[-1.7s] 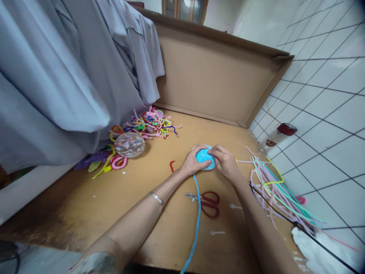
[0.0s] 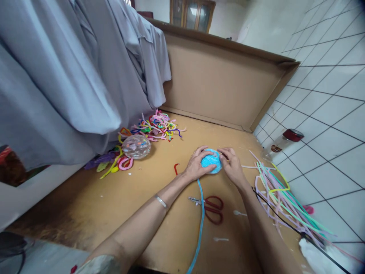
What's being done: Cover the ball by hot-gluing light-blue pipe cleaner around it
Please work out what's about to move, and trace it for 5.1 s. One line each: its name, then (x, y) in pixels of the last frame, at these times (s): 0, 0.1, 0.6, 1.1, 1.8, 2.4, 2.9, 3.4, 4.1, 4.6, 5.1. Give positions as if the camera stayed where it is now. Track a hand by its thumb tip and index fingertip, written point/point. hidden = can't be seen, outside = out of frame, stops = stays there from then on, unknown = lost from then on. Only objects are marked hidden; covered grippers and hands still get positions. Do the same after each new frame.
left hand: (216, 168)/(214, 155) (218, 173)/(215, 155) (216, 175)/(215, 158) stops
right hand: (221, 155)/(216, 151) (221, 155)/(217, 150) (219, 157)/(212, 155) (221, 157)/(214, 155) (222, 157)/(212, 155) (218, 157)/(214, 157) (217, 159)/(212, 160) (219, 157)/(213, 157) (217, 159)/(217, 157) (218, 158)/(216, 158) (217, 159)/(213, 161)

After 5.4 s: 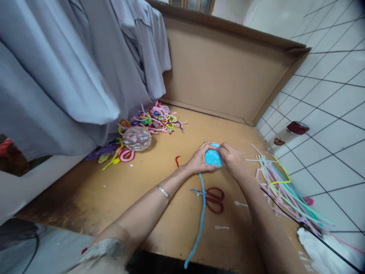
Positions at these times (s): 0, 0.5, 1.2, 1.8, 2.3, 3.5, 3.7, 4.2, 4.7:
yellow hot glue gun: hidden hidden hidden hidden (236, 159) (235, 144) stops
left hand: (217, 168)/(217, 150) (218, 168)/(217, 150) (218, 168)/(217, 150) (217, 168)/(217, 150) (215, 165)/(213, 147) (214, 162)/(210, 144) (214, 163)/(210, 145) (215, 164)/(212, 146) (216, 164)/(213, 146)
right hand: (219, 152)/(215, 153) (218, 152)/(217, 152) (219, 152)/(215, 152) (222, 148)/(217, 150) (231, 164)/(239, 165) (235, 151)/(238, 149) (235, 151)/(238, 149) (237, 151)/(240, 150) (239, 149)/(242, 149)

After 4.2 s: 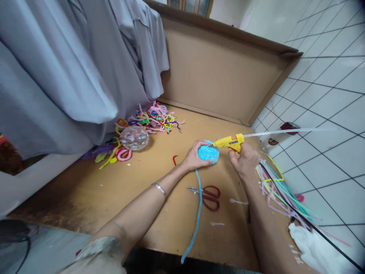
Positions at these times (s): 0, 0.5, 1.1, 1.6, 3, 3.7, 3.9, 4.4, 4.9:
yellow hot glue gun: (232, 142) (232, 141) (231, 139) (232, 139) (231, 154) (235, 160) stops
left hand: (211, 163)/(208, 145) (212, 163)/(210, 145) (212, 164)/(210, 145) (212, 163)/(209, 145) (211, 164)/(210, 148) (209, 158)/(206, 143) (207, 154)/(202, 139) (207, 155)/(204, 141) (209, 160)/(207, 144)
right hand: (233, 150)/(236, 149) (234, 148)/(237, 149) (235, 147)/(237, 147) (236, 148)/(237, 147) (228, 155)/(236, 156) (212, 161)/(211, 165) (200, 171)/(203, 175) (212, 153)/(210, 155) (214, 146)/(210, 146)

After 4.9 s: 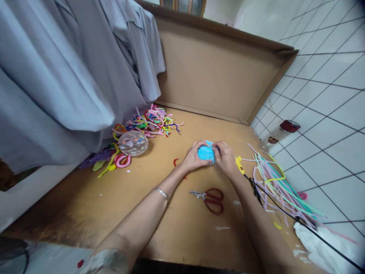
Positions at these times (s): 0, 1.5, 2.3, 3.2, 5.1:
light-blue pipe cleaner: hidden hidden hidden (252, 169) (253, 181)

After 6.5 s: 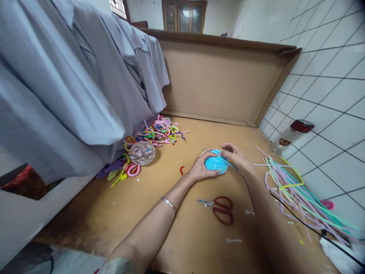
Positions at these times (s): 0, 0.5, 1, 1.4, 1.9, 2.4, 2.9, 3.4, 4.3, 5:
light-blue pipe cleaner: (235, 168) (272, 193) (269, 186) hidden hidden hidden hidden hidden (262, 153) (254, 153)
right hand: (221, 152)/(221, 147) (224, 158)/(218, 158) (223, 157)/(217, 156) (223, 158)/(218, 158) (223, 158)/(218, 157) (224, 158)/(219, 158) (228, 158)/(221, 158) (227, 160)/(221, 159) (226, 157)/(220, 159) (223, 158)/(218, 161)

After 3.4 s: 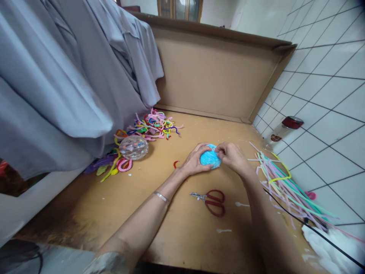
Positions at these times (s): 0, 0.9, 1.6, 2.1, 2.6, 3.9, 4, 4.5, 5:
light-blue pipe cleaner: hidden (254, 148) (246, 148) (243, 147) (245, 149) (253, 159) (258, 167) (259, 167) (253, 161)
left hand: (212, 168)/(212, 151) (211, 169)/(213, 153) (211, 161)/(212, 152) (208, 154)/(208, 152) (207, 155)/(206, 150) (214, 162)/(211, 150) (215, 163)/(212, 151) stops
right hand: (220, 154)/(214, 154) (219, 152)/(213, 154) (217, 152)/(212, 156) (215, 152)/(209, 156) (216, 154)/(207, 150) (221, 154)/(217, 153) stops

